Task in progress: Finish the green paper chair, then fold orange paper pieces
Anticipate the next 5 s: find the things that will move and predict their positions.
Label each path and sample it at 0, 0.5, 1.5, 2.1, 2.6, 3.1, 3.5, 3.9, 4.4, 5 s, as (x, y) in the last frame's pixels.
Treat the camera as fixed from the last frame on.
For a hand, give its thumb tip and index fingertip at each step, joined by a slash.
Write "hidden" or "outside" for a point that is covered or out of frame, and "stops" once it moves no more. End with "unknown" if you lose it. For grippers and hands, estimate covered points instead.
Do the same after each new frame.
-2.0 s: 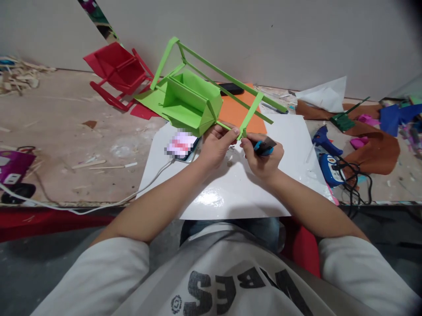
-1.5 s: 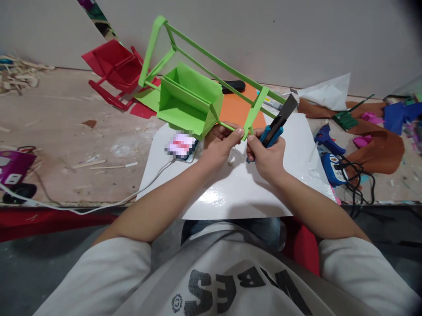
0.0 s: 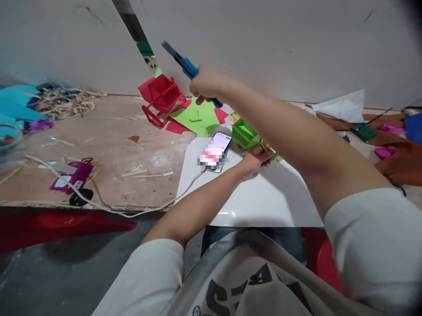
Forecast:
green paper chair: (249, 137) (262, 129) (259, 118) (243, 113) (245, 106) (242, 105) (236, 101) (234, 100) (235, 91) (230, 86)
blue utility knife: (187, 66) (394, 68) (299, 129) (291, 133) (282, 146) (281, 145) (279, 146) (278, 147) (280, 149) (282, 151)
left hand: (280, 151)/(269, 154) (276, 147)/(266, 149) (279, 157)/(275, 151) (269, 144)/(263, 145) (265, 144)/(258, 142) (269, 142)/(255, 141) (263, 141)/(255, 140) (266, 141)/(256, 138) (269, 145)/(249, 141) (267, 140)/(250, 131)
right hand: (194, 91)/(194, 82) (328, 90)/(332, 98) (280, 137)/(276, 131) (292, 140)/(283, 138) (281, 150)/(276, 149) (278, 148)/(274, 148) (276, 150)/(273, 149) (276, 152)/(269, 149) (278, 155)/(269, 150) (280, 157)/(270, 152)

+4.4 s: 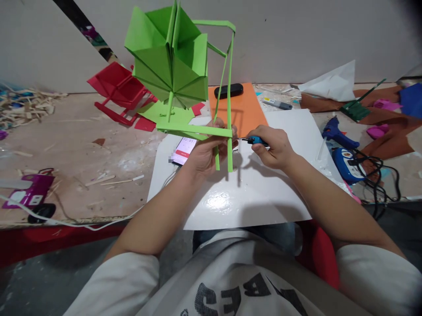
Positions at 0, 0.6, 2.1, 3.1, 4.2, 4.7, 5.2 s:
green paper chair: (179, 70) (172, 63) (164, 68) (170, 70) (173, 75) (167, 71) (169, 70)
blue utility knife: (255, 140) (256, 142) (258, 149) (254, 151) (256, 148) stops
left hand: (235, 137)/(216, 133) (234, 130)/(217, 121) (235, 144)/(217, 137) (236, 143)/(217, 137) (239, 144)/(218, 140) stops
right hand: (251, 147)/(244, 142) (252, 149)/(245, 144) (253, 158)/(246, 144) stops

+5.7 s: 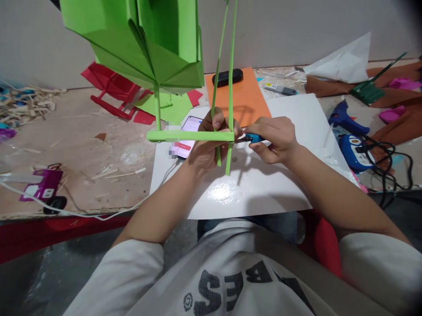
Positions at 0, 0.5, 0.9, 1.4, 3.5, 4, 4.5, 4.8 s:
green paper chair: (157, 54) (165, 60) (158, 63) (172, 67) (213, 81) (217, 103) (214, 104) (214, 106)
blue utility knife: (253, 138) (263, 136) (257, 123) (260, 127) (268, 90) (268, 113) (260, 117) (267, 122)
left hand: (236, 129)/(215, 129) (241, 124)/(217, 126) (241, 118)/(216, 127) (241, 117)/(221, 134) (246, 132)/(232, 108) (244, 128)/(241, 121) (244, 124)/(242, 125) (240, 135)/(243, 124)
right hand: (248, 147)/(240, 135) (235, 143)/(244, 142) (230, 131)/(247, 147) (232, 132)/(241, 142) (252, 75)/(265, 87) (247, 112)/(254, 111) (238, 130)/(252, 126) (256, 129)/(265, 128)

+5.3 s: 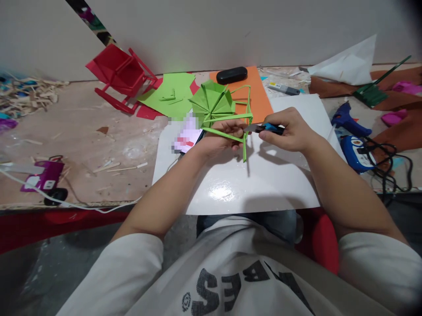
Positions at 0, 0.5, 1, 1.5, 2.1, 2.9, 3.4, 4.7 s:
green paper chair: (218, 105) (212, 112) (176, 102) (185, 105) (186, 105) (178, 103) (179, 103) (182, 102)
blue utility knife: (269, 128) (266, 139) (271, 134) (268, 129) (269, 134) (266, 138) (265, 142) (266, 143)
left hand: (248, 131)/(245, 129) (246, 141)/(242, 146) (257, 135)/(240, 138) (255, 134)/(242, 141) (254, 146)/(245, 146) (254, 149)/(244, 148) (255, 146)/(245, 151) (251, 149)/(243, 153)
right hand: (256, 135)/(272, 136) (250, 151)/(261, 147) (255, 144)/(261, 142) (257, 136)/(262, 137) (256, 142)/(263, 138) (257, 143)/(263, 141) (255, 145)/(267, 143) (257, 147)/(273, 144)

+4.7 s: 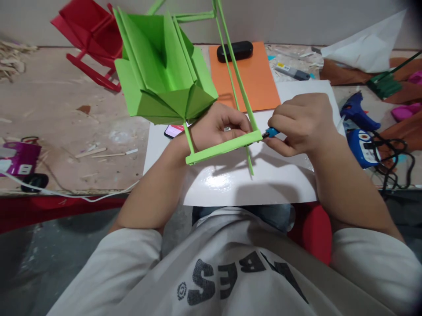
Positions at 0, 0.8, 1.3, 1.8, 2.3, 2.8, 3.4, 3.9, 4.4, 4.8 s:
green paper chair: (175, 75) (176, 72) (178, 71) (179, 72) (179, 75) (182, 77) (182, 75) (182, 77) (180, 79) (170, 82)
blue utility knife: (271, 133) (268, 135) (272, 129) (267, 135) (270, 130) (262, 137) (259, 137) (264, 134) (289, 124) (273, 136)
short green paper strip: hidden hidden hidden hidden hidden hidden hidden hidden (244, 160) (254, 152)
left hand: (255, 138)/(246, 143) (255, 140)/(244, 144) (256, 143)/(242, 141) (256, 137)/(243, 145) (250, 147)/(241, 141) (257, 147)/(242, 143) (246, 155)/(244, 144) (249, 147)/(243, 140) (248, 130)/(241, 134) (253, 117)/(242, 126)
right hand: (261, 136)/(278, 134) (257, 140)/(273, 136) (259, 134)/(276, 130) (254, 139)/(271, 136) (260, 135)/(273, 131) (252, 141)/(266, 137) (251, 143)/(262, 138) (256, 139)/(267, 135) (268, 134)/(281, 126) (244, 141)/(249, 144)

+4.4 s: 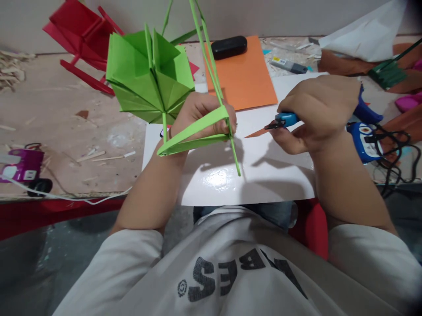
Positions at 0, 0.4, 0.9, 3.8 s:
green paper chair: (164, 81) (154, 84) (144, 88) (38, 68)
blue utility knife: (282, 121) (266, 134) (273, 114) (273, 73)
short green paper strip: (236, 160) (247, 151) (248, 127) hidden
left hand: (237, 130)/(233, 133) (241, 115)/(234, 125) (218, 80)/(211, 102) (41, 93)/(36, 88)
right hand: (261, 132)/(274, 123) (237, 140)/(242, 143) (238, 123)/(255, 127) (264, 86)/(271, 90)

